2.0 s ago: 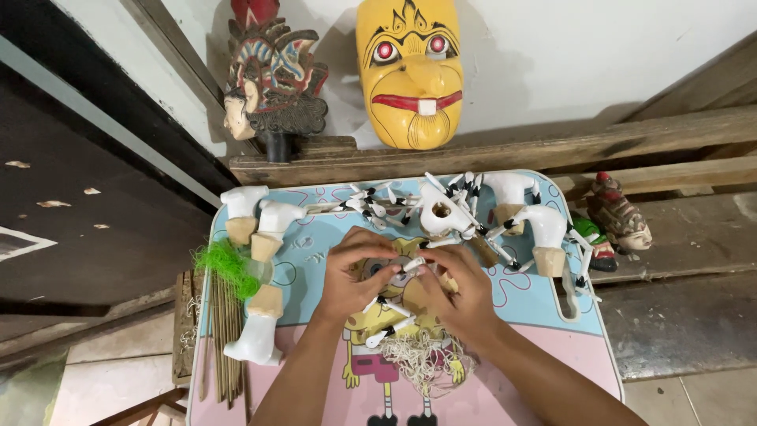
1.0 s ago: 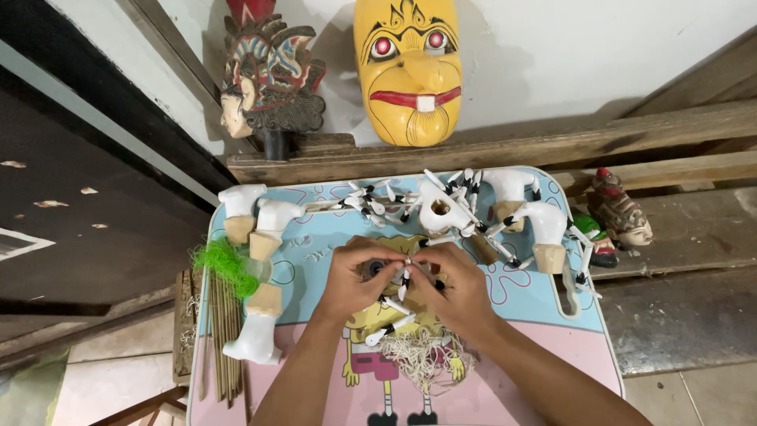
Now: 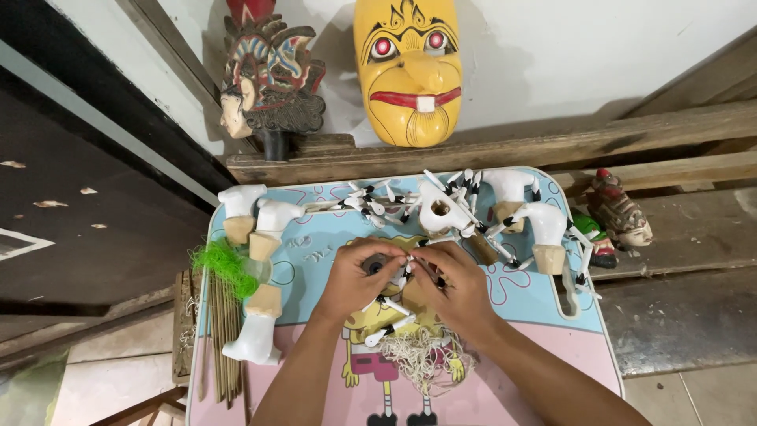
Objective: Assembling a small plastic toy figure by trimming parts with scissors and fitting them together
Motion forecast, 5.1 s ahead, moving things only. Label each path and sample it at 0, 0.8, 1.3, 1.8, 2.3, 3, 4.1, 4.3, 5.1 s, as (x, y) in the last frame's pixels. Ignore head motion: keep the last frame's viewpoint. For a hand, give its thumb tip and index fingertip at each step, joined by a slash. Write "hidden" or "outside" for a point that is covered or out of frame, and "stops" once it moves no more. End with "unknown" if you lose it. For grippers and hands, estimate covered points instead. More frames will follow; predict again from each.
white and black jointed puppet arm: (406, 271) (405, 269) (412, 262) (418, 266) (421, 267) (415, 261) (358, 210) (354, 209) (350, 212)
left hand: (405, 261)/(406, 256) (407, 262)/(407, 255) (412, 269)/(410, 252) (402, 258)/(404, 253) (398, 259)/(407, 261) (403, 257)/(408, 255) (346, 219)/(345, 214) (350, 224)/(348, 214) (351, 240)/(378, 245)
right hand: (413, 261)/(411, 250) (411, 263)/(408, 251) (413, 264)/(407, 247) (419, 268)/(415, 251) (413, 266)/(415, 255) (418, 265)/(417, 247) (421, 269)/(416, 268) (422, 269)/(415, 268) (406, 328)/(394, 312)

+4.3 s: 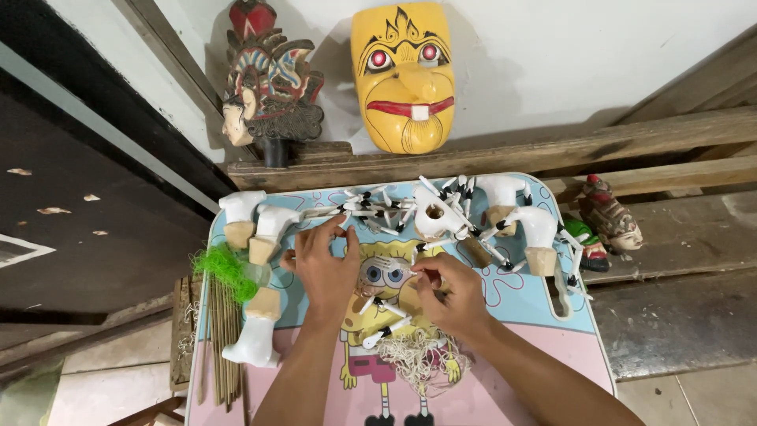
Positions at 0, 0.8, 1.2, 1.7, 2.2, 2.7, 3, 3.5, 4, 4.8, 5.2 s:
white and black jointed puppet arm: (396, 324) (396, 324) (394, 326) (392, 267) (378, 238) (350, 208) (346, 203) (348, 196) stops
left hand: (348, 229)/(345, 220) (349, 244)/(375, 250) (360, 247)/(378, 252) (388, 267)/(396, 249) (357, 241)/(355, 232) (345, 229)/(336, 220) (350, 229)/(332, 212) (353, 230)/(334, 200) (348, 237)/(338, 201) (347, 240)/(354, 222) (348, 241)/(354, 224)
right hand: (418, 273)/(411, 272) (402, 331)/(391, 315) (413, 329)/(396, 322) (409, 284)/(403, 283) (412, 272)/(408, 255) (410, 280)/(403, 270) (411, 279)/(404, 273) (410, 281)/(403, 276) (409, 281)/(405, 278) (412, 281)/(411, 279) (417, 276)/(416, 273)

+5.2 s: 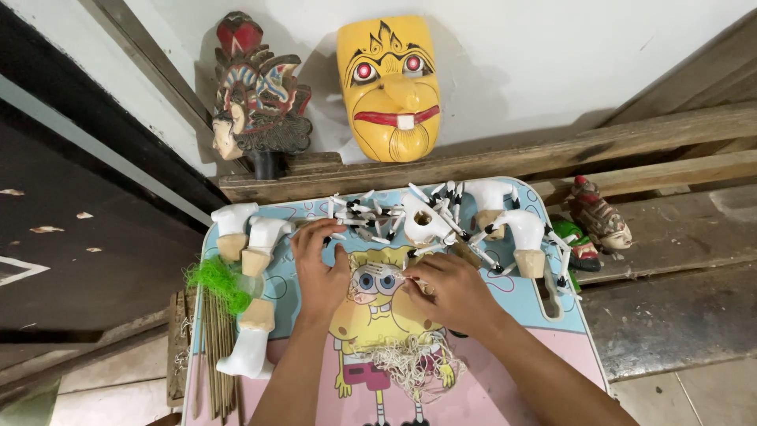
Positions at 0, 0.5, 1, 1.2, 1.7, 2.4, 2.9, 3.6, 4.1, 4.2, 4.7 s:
white puppet torso with arms attached: (423, 221) (423, 221) (423, 221) (423, 221) (423, 221) (423, 221) (423, 221) (426, 222) (446, 213) (458, 206) (487, 193)
right hand: (407, 281)/(406, 278) (406, 282)/(399, 280) (404, 284)/(400, 282) (405, 285)/(399, 281) (403, 286)/(401, 283) (403, 286)/(402, 284) (416, 277)/(412, 270) (440, 239)/(439, 219) (464, 232)/(472, 213) (476, 230)/(485, 210) (499, 212)/(515, 197)

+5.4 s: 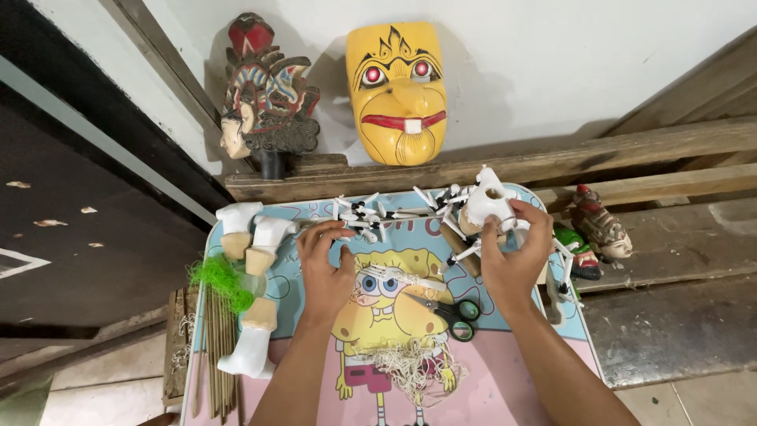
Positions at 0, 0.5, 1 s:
left hand: (343, 249)/(352, 238) (346, 251)/(356, 242) (352, 256)/(365, 259)
right hand: (494, 220)/(515, 202) (475, 256)/(479, 249) (420, 265)/(416, 260)

